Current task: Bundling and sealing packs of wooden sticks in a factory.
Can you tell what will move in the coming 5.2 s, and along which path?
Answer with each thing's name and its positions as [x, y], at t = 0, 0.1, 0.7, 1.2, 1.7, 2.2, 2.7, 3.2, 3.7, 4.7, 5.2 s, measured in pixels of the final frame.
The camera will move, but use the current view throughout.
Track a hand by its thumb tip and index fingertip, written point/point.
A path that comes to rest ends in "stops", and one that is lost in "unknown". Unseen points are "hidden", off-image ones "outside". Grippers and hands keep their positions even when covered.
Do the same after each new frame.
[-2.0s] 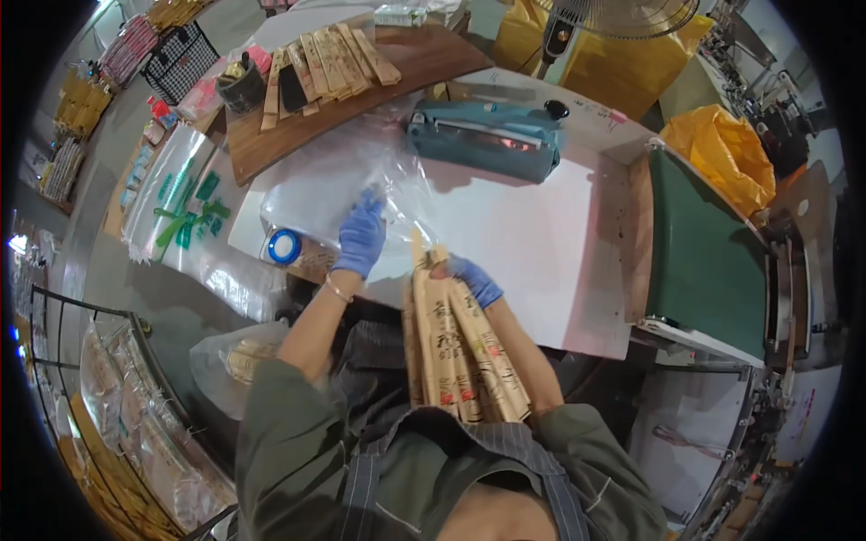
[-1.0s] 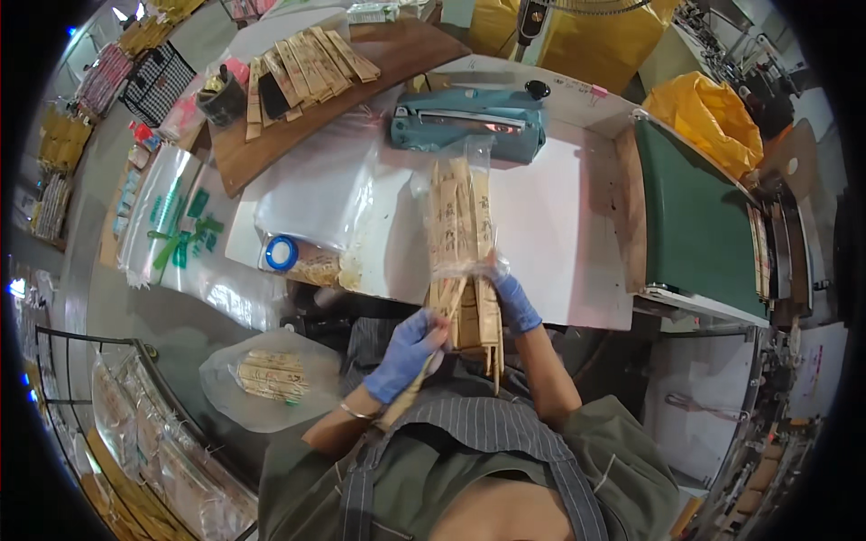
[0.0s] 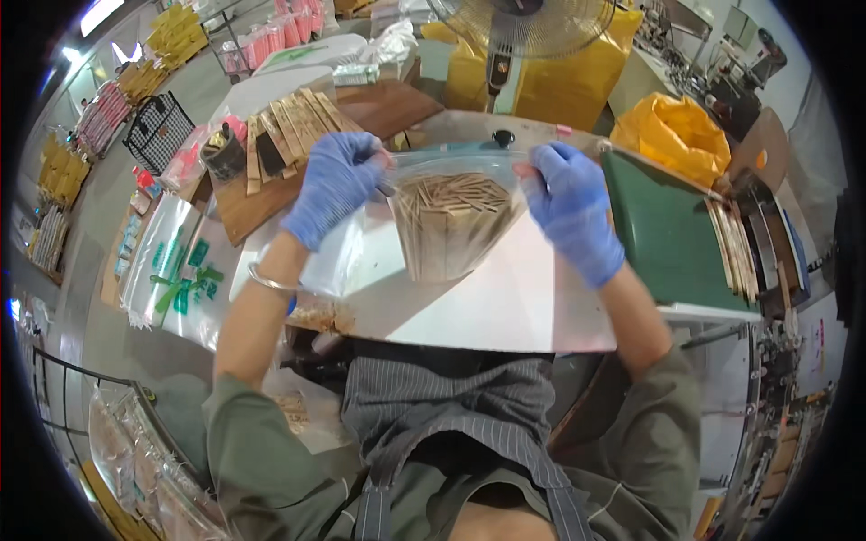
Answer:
bundle of paper-sleeved sticks: [449, 220] [454, 225] [510, 247] [442, 251] [442, 251] [417, 267] stops
clear plastic bag: [452, 214] [454, 216] [510, 242] [442, 248] [442, 246] [417, 267] stops
teal heat sealer: [453, 160] [453, 160] [436, 157] [443, 180] [449, 176] stops
bundle of paper-sleeved sticks: [732, 246] [732, 246] [732, 246] [732, 246] [732, 246] [732, 246] [732, 246] [732, 246] [732, 246] [732, 246] [669, 228]
clear plastic bag: hidden hidden hidden hidden [332, 242] [340, 240] [347, 235] [351, 230] [347, 236] [378, 231] [378, 231]
left hand: [391, 166]/[395, 170] [419, 168]/[424, 172] [516, 212]/[512, 202] [432, 229]/[427, 227] [308, 244]/[307, 242] [320, 228]/[315, 234] [316, 205]/[320, 218] [319, 206]/[317, 212] [355, 246]/[341, 215] [669, 330]/[693, 309] [553, 235]/[543, 210]
right hand: [511, 185]/[529, 175] [492, 196]/[511, 175] [482, 106]/[490, 101] [505, 151]/[502, 146] [475, 207]/[477, 190] [440, 262]/[441, 241] [372, 218]/[370, 225] [375, 214]/[375, 220] [389, 270]/[398, 255] [556, 335]/[565, 318] [737, 249]/[742, 257]

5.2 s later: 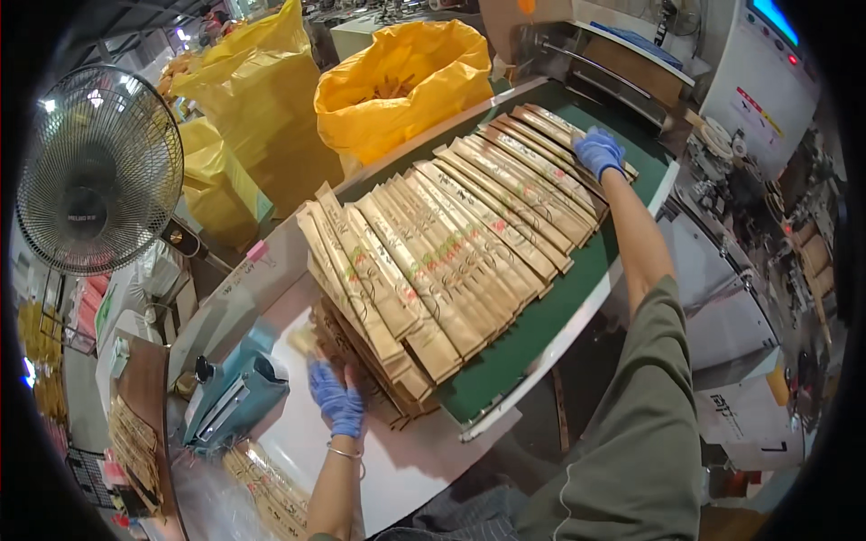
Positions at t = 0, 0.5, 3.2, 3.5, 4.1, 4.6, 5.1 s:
bundle of paper-sleeved sticks: [440, 257] [356, 336] outside outside outside [272, 479] [278, 485]
clear plastic bag: [233, 511] [233, 511] [358, 540] [266, 535] [237, 516] [279, 469] [281, 479]
left hand: [347, 365]/[317, 348] [300, 333]/[296, 321] outside [220, 526]/[214, 517] [259, 533]/[243, 500] [240, 454]/[247, 444] [257, 509]/[249, 494]
right hand: [569, 132]/[584, 130] [320, 301]/[342, 251] outside/[414, 536] [308, 533]/[304, 530] [216, 495]/[218, 490] [207, 358]/[208, 356] [239, 352]/[237, 349]

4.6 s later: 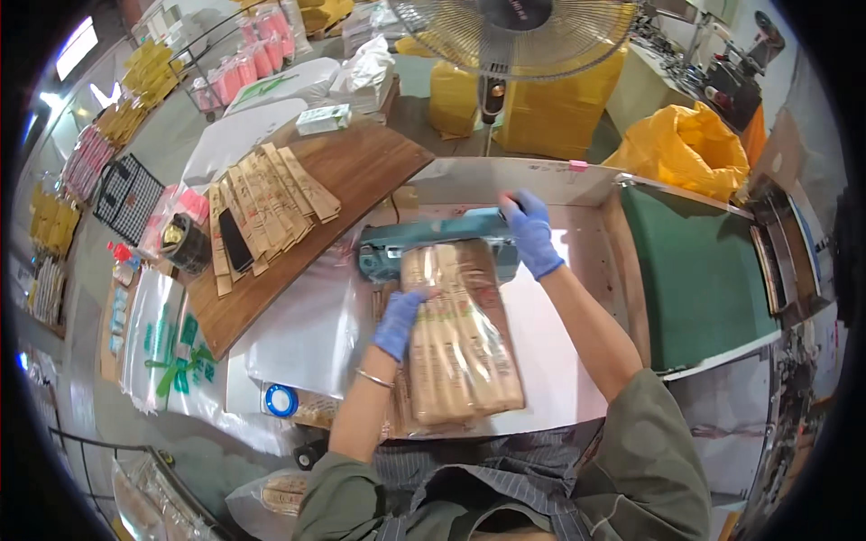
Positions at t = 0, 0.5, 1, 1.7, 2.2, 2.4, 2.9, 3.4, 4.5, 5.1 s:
bundle of paper-sleeved sticks: [457, 331] [431, 341] [443, 391] [284, 530] [345, 500] [311, 503] hidden hidden hidden hidden
clear plastic bag: [457, 327] [430, 337] [440, 378] [274, 528] [345, 500] [311, 503] hidden hidden hidden hidden
large translucent sack of stick packs: [273, 500] [273, 500] [273, 500] [330, 507] [338, 489] [322, 491] [326, 529] outside outside outside
black and yellow bag stitcher: hidden hidden hidden [312, 460] [312, 460] [312, 460] [312, 460] [312, 460] [294, 510] [311, 531]
left hand: [433, 291]/[435, 286] [373, 347]/[363, 328] [432, 419]/[404, 380] [250, 497]/[245, 483] [275, 506]/[250, 471] [252, 493]/[229, 470] outside outside [356, 518]/[346, 514] outside
right hand: [496, 198]/[493, 197] [508, 216]/[504, 212] [479, 413]/[483, 391] [324, 530]/[284, 497] [304, 496]/[280, 473] [342, 493]/[323, 473] [341, 492]/[346, 494] [345, 501]/[346, 506] [318, 526]/[291, 504] [317, 538]/[309, 526]

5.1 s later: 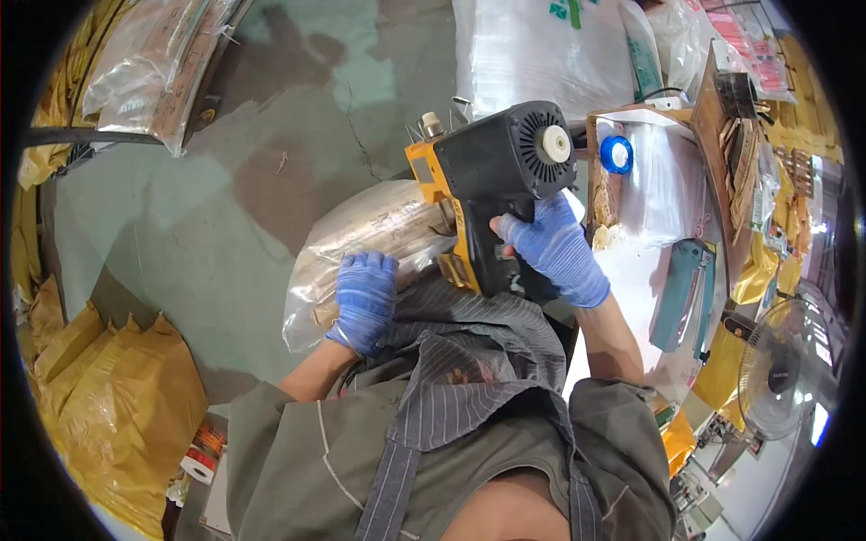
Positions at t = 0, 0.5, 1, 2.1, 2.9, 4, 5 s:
large translucent sack of stick packs: [365, 257] [349, 260] [317, 284] [361, 241] [402, 222] hidden hidden
black and yellow bag stitcher: [487, 196] [422, 227] [334, 270] [453, 253] [517, 172] stops
left hand: [400, 277]/[393, 255] [337, 304]/[339, 283] [312, 328]/[305, 312] [338, 266]/[342, 269] [319, 234]/[321, 243] [358, 155]/[351, 169] [648, 366]/[648, 343]
right hand: [498, 218]/[503, 197] [424, 249]/[433, 231] [342, 287]/[348, 272] [486, 299]/[492, 254] [475, 189]/[480, 185] [533, 223]/[532, 215] [650, 388]/[644, 401]

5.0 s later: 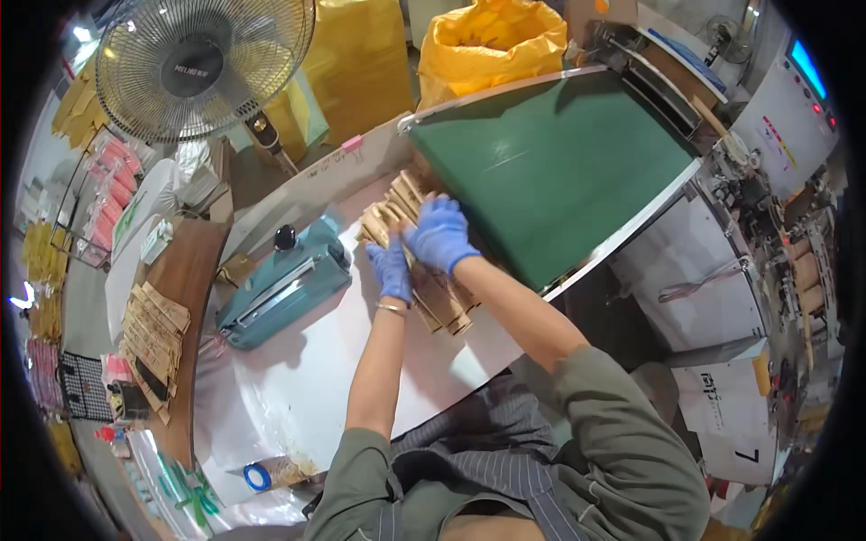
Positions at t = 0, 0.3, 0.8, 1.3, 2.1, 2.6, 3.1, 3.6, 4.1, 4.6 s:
bundle of paper-sleeved sticks: [422, 257] [431, 255] [363, 329] [406, 438] [392, 460] [412, 457] [424, 429] [300, 406] [339, 363] [343, 357]
clear plastic bag: hidden hidden hidden hidden [272, 407] [289, 400] [401, 406] [298, 404] [321, 345] [340, 353]
left hand: [398, 227]/[380, 234] [413, 230]/[397, 226] [365, 404]/[296, 300] [350, 418]/[390, 393] [287, 429]/[286, 431] [327, 444]/[307, 421] [421, 491]/[427, 469] [213, 411]/[220, 414] [355, 400]/[322, 355] [295, 323]/[300, 318]
right hand: [416, 219]/[443, 193] [419, 216]/[437, 217] [386, 402]/[373, 272] [343, 408]/[321, 387] [316, 427]/[324, 433] [349, 408]/[348, 416] [455, 439]/[444, 432] [319, 388]/[309, 377] [280, 322]/[289, 316] [309, 233]/[311, 233]

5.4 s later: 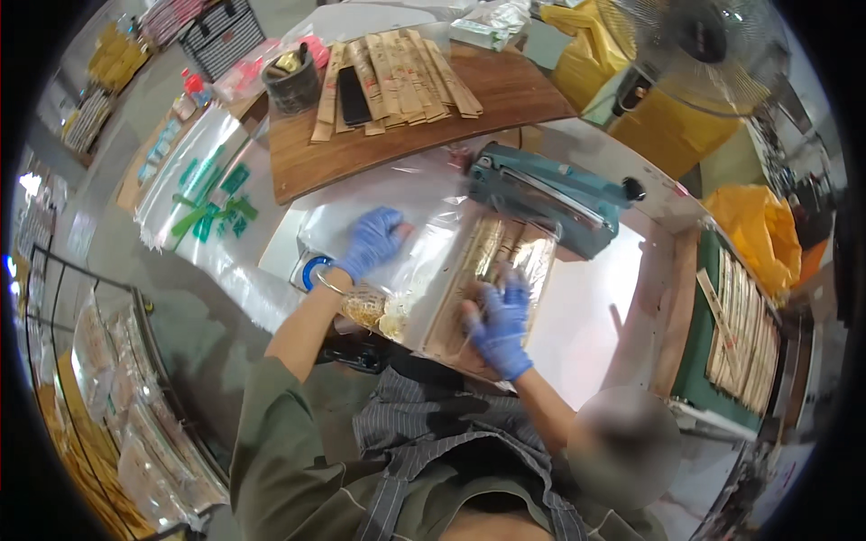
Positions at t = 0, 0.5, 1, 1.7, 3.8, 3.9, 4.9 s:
bundle of paper-sleeved sticks: [741, 331] [741, 331] [741, 331] [736, 333] [635, 327] [640, 330] [561, 439]
clear plastic bag: [413, 230] [468, 239] [458, 256] hidden [470, 256] [470, 256] [454, 276]
left hand: [411, 232]/[402, 232] [449, 249]/[440, 228] [401, 253]/[410, 224] [616, 298]/[617, 268] [632, 292]/[617, 269] [630, 300]/[619, 272] [479, 328]/[465, 310]
right hand: [470, 306]/[483, 284] [457, 273]/[464, 266] [557, 222]/[569, 221] [766, 347]/[772, 359] [641, 293]/[621, 284] [638, 299]/[622, 288] [563, 343]/[542, 344]

